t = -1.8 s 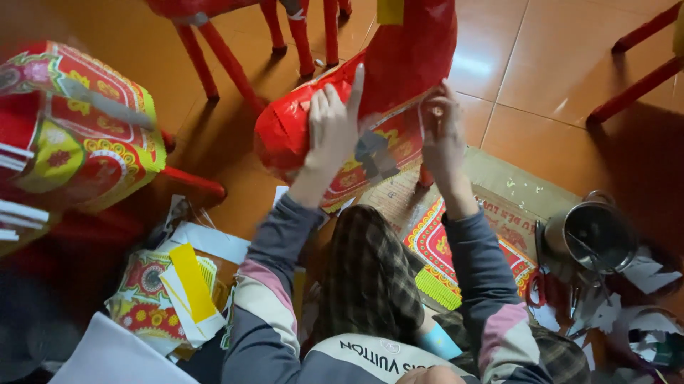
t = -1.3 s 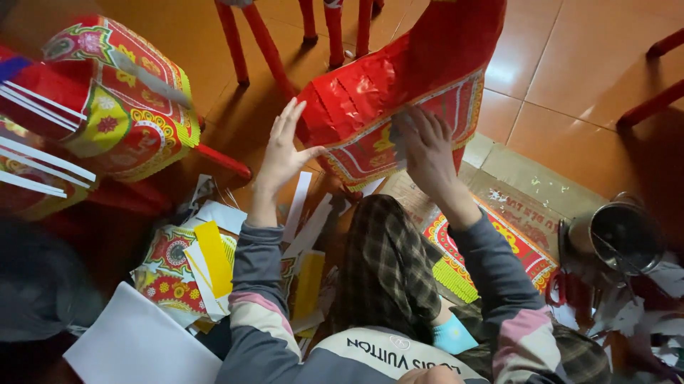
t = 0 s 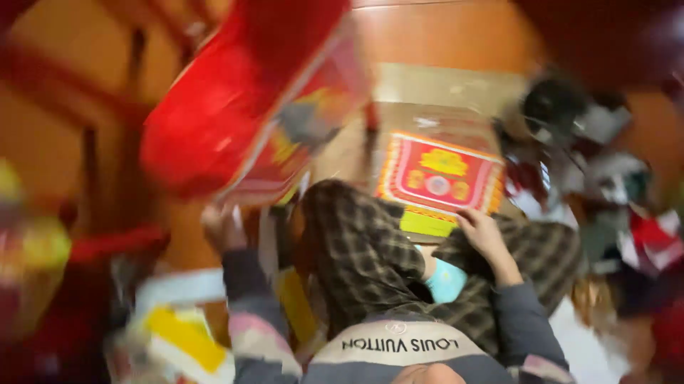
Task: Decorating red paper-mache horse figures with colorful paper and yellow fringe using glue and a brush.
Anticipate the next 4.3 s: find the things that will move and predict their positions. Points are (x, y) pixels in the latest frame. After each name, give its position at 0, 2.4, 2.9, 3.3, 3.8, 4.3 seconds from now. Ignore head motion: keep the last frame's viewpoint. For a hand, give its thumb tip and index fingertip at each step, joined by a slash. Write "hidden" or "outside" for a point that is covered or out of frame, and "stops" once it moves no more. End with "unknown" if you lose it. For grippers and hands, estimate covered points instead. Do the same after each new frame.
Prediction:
red paper horse with decorated saddle: (256, 107) (269, 98) stops
white fringed paper strip: hidden (411, 314) (454, 202) (444, 196) (432, 193) (431, 192)
thin glue brush: hidden (654, 153) (611, 142) (555, 154) (508, 198) (508, 196)
left hand: (235, 203)/(228, 204) (442, 258)/(444, 260) (450, 185)/(451, 174) (436, 175)/(437, 169) (424, 175)/(421, 160) (422, 179)/(420, 163)
right hand: (459, 216)/(457, 209) (625, 157)/(625, 138) (583, 174)/(577, 155) (527, 174)/(529, 164) (492, 219)/(486, 206) (501, 208)/(494, 198)

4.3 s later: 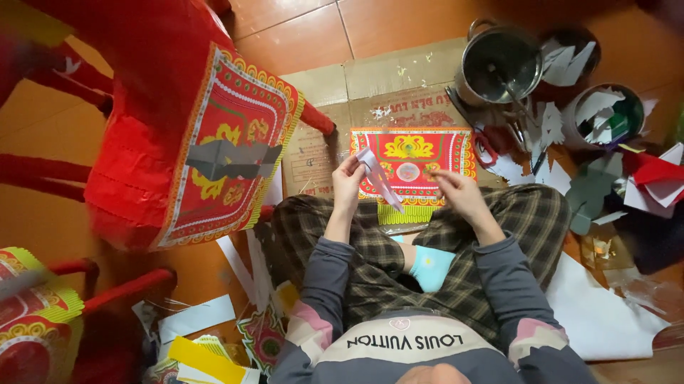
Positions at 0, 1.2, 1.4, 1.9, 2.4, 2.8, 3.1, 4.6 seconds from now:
red paper horse with decorated saddle: (173, 133) (198, 137) (195, 115) (185, 68) (186, 67) (180, 68) (199, 54) (184, 140)
white fringed paper strip: (377, 178) (205, 315) (182, 293) (88, 187) (113, 201) (117, 209) (89, 192) hidden
thin glue brush: (411, 171) hidden hidden (508, 72) stops
left hand: (365, 167)/(359, 153) (187, 321)/(177, 317) (167, 300)/(156, 296) (112, 182)/(84, 171) (143, 165)/(102, 153) (144, 163)/(105, 150) (113, 161)/(88, 148) (242, 228)/(222, 219)
right hand: (441, 179)/(433, 170) (225, 244)/(228, 215) (231, 229)/(232, 211) (250, 201)/(248, 190) (255, 195)/(254, 186) (255, 197)/(258, 191) (245, 204)/(250, 200) outside

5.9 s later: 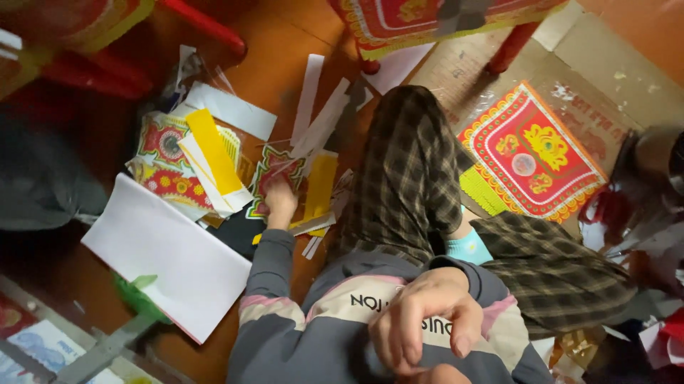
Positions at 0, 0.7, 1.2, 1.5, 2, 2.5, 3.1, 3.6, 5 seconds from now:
thin glue brush: outside outside outside (653, 167) (623, 156) (529, 144) (508, 205) (519, 196) (558, 163)
ornate paper cutout with white back: (275, 179) (286, 187) (353, 189) (545, 196) (544, 156) (558, 154) (549, 162) (535, 162) (530, 162)
left hand: (294, 194)/(279, 178) (278, 209)/(275, 205) (332, 187)/(323, 181) (522, 165)/(526, 161) (510, 141)/(521, 126) (510, 132)/(524, 118) (491, 174)/(501, 177) (477, 214)/(493, 211) (469, 213)/(487, 208)
right hand: (459, 355)/(414, 356) (567, 187)/(562, 171) outside (668, 214)/(672, 212) (645, 199)/(645, 186) (571, 180)/(566, 172) (561, 227)/(557, 219) (580, 227)/(572, 222) (591, 194)/(581, 191)

